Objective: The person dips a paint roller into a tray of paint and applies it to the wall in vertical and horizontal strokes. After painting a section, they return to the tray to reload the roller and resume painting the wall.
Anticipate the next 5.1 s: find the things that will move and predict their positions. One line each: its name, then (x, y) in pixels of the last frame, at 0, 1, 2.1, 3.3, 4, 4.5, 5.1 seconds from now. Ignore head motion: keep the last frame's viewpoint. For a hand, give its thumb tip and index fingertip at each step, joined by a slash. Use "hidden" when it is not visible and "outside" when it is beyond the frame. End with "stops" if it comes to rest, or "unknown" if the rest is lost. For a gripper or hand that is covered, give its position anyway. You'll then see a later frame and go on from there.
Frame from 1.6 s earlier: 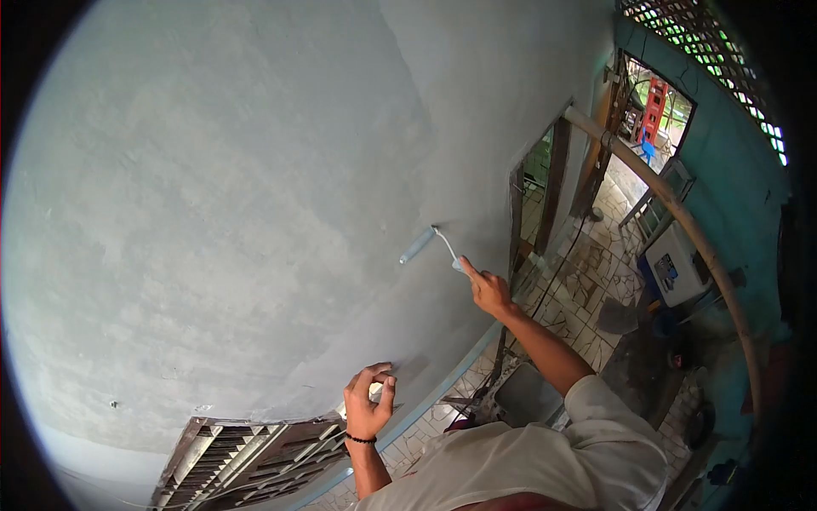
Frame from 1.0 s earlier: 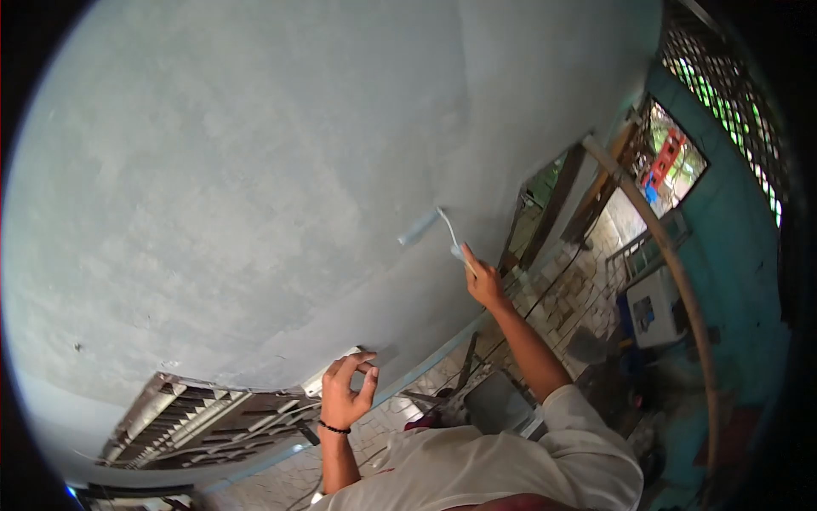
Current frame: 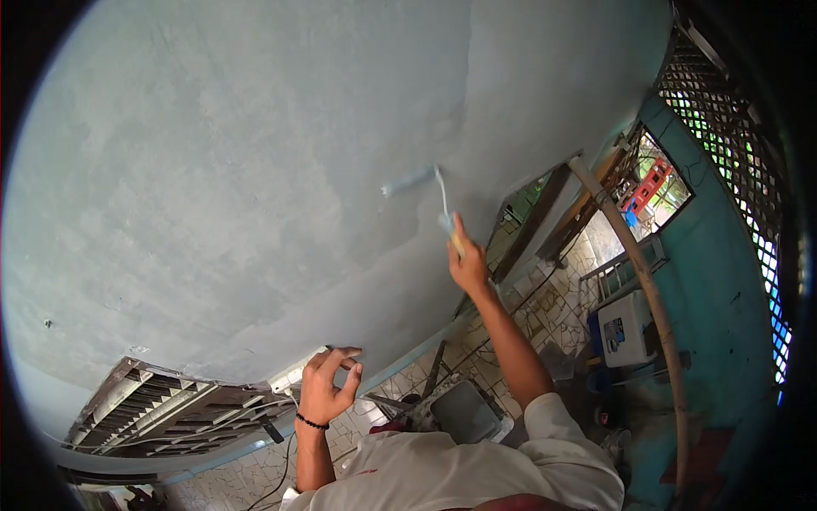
small paint roller with yellow and blue handle: (443, 193) (468, 138) (476, 171) (468, 195) (468, 176) (475, 128) (469, 199)
right hand: (450, 244)/(457, 214) (475, 195)/(483, 161) (488, 221)/(492, 188) (473, 241)/(479, 213) (476, 222)/(484, 195) (483, 182)/(493, 150) (479, 246)/(482, 216)

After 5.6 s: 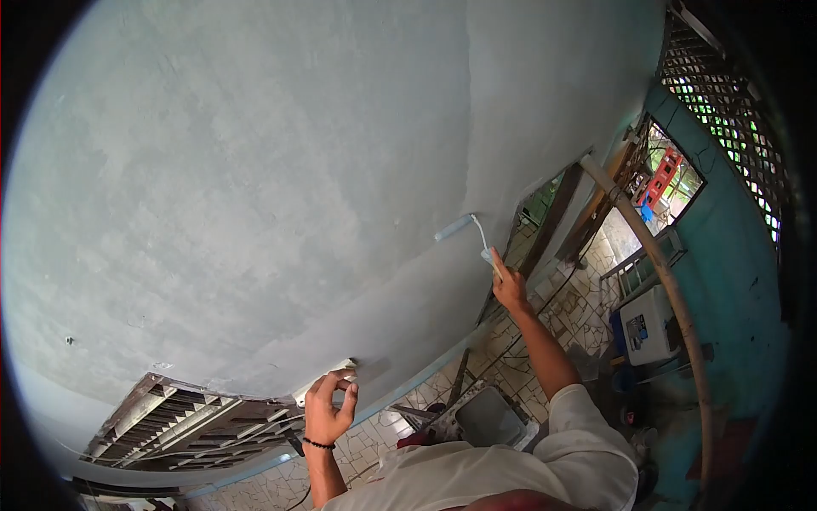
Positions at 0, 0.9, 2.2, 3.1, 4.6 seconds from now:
small paint roller with yellow and blue handle: (481, 233) (475, 230) (478, 218) (482, 200) (483, 133)
left hand: (353, 387)/(351, 374) (357, 383)/(355, 371) (364, 391)/(362, 379) (379, 380)/(376, 367) (365, 387)/(364, 374)
right hand: (497, 273)/(493, 246) (488, 268)/(488, 242) (497, 260)/(495, 230) (500, 245)/(502, 214) (497, 192)/(503, 156)

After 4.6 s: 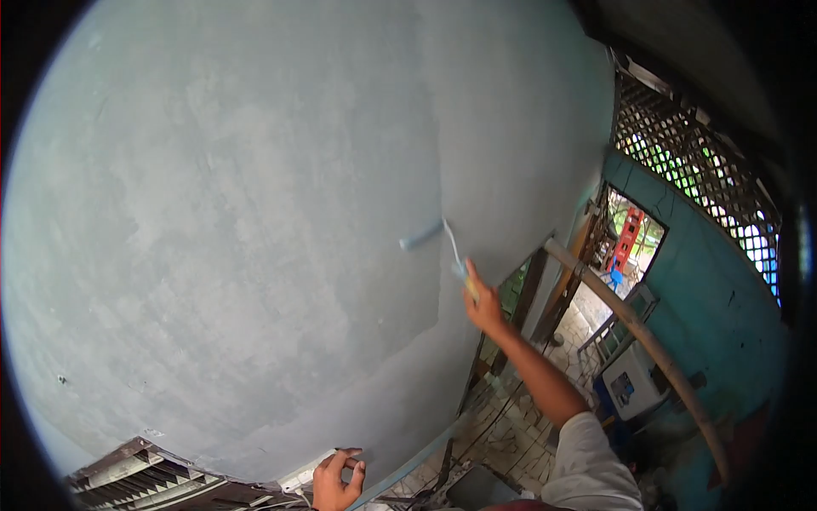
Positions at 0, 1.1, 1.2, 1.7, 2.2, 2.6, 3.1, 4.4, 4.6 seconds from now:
small paint roller with yellow and blue handle: (452, 240) (443, 34) outside (452, 31) (447, 6) (437, 216) (417, 149) (419, 353) (417, 347)
left hand: (360, 464)/(357, 453) (377, 455)/(373, 444) (376, 455)/(372, 445) (387, 452)/(382, 441) (389, 447)/(386, 435) (378, 443)/(376, 433) (384, 449)/(382, 438) (382, 477)/(369, 465) (393, 475)/(382, 461)
right hand: (466, 290)/(469, 258) (475, 85)/(468, 36) (467, 28)/outside (490, 77)/(475, 31) (459, 37)/(466, 7) (450, 269)/(458, 228) (436, 214)/(436, 168) (433, 387)/(431, 363) (429, 383)/(429, 357)

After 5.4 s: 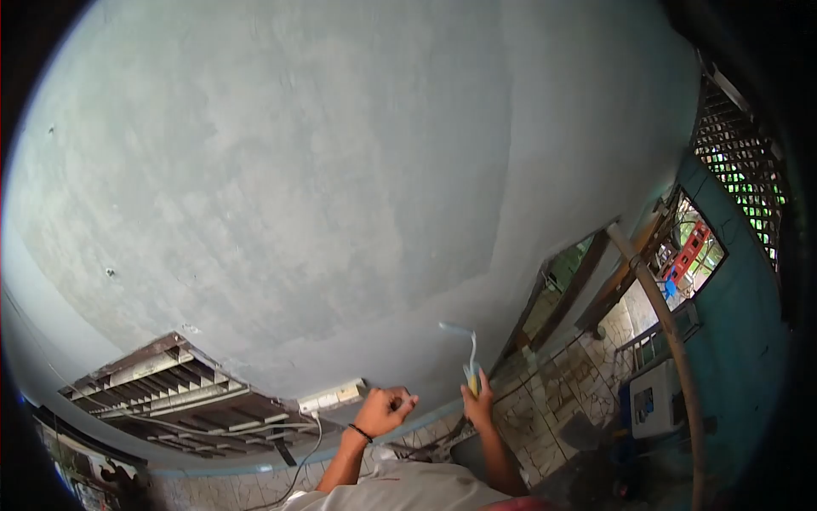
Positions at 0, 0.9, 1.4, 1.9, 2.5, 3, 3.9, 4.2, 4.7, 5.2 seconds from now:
small paint roller with yellow and blue handle: (472, 351) (547, 410) (560, 418) (551, 418) (557, 429) (572, 438) stops
left hand: (416, 402)/(410, 403) (479, 430)/(472, 420) (468, 424)/(463, 417) (466, 426)/(460, 430) (463, 428)/(456, 433) (462, 423)/(452, 425) stops
right hand: (464, 387)/(479, 370) (521, 438)/(529, 432) (533, 444)/(543, 436) (526, 445)/(530, 443) (530, 453)/(531, 451) (542, 456)/(544, 454) stops

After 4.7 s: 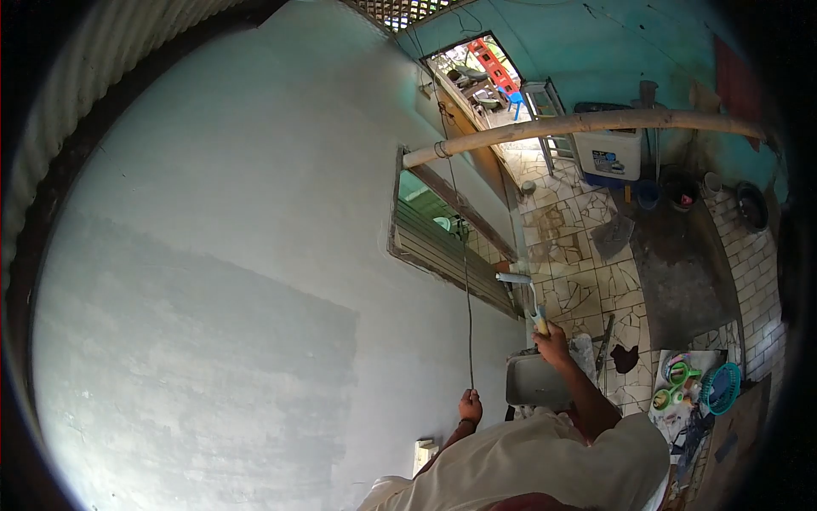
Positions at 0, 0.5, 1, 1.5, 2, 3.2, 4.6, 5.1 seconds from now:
small paint roller with yellow and blue handle: (534, 295) (534, 296) (532, 298) (524, 304) (546, 324) (560, 366) (548, 369) (549, 370)
left hand: (475, 388)/(475, 394) (475, 388)/(475, 395) (478, 387)/(479, 393) (483, 387)/(484, 390) (482, 387)/(485, 390) (487, 386)/(490, 386) (481, 389)/(485, 397) (481, 389)/(485, 396)
right hand: (532, 335)/(536, 331) (533, 335)/(535, 329) (534, 336)/(535, 330) (530, 343)/(533, 334) (556, 358)/(562, 354) (565, 389)/(571, 387) (543, 391)/(551, 379) (549, 391)/(553, 379)

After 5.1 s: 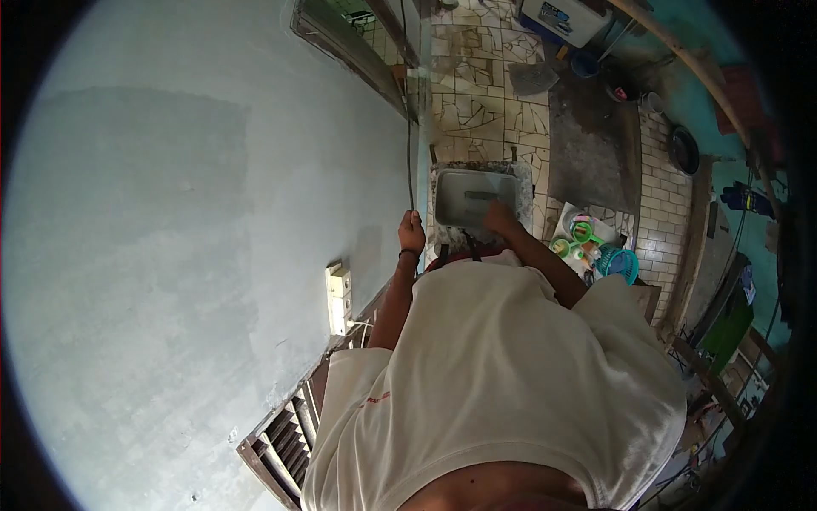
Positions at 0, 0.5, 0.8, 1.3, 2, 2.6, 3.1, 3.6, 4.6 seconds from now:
small paint roller with yellow and blue handle: (486, 195) (487, 196) (485, 199) (486, 203) (484, 221) (473, 221) (480, 216) (483, 206) (477, 207)
right hand: (486, 219)/(489, 206) (487, 216)/(490, 206) (487, 221)/(491, 213) (489, 221)/(493, 211) (499, 236)/(499, 235) (493, 233)/(494, 231) (497, 218)/(497, 216) stops

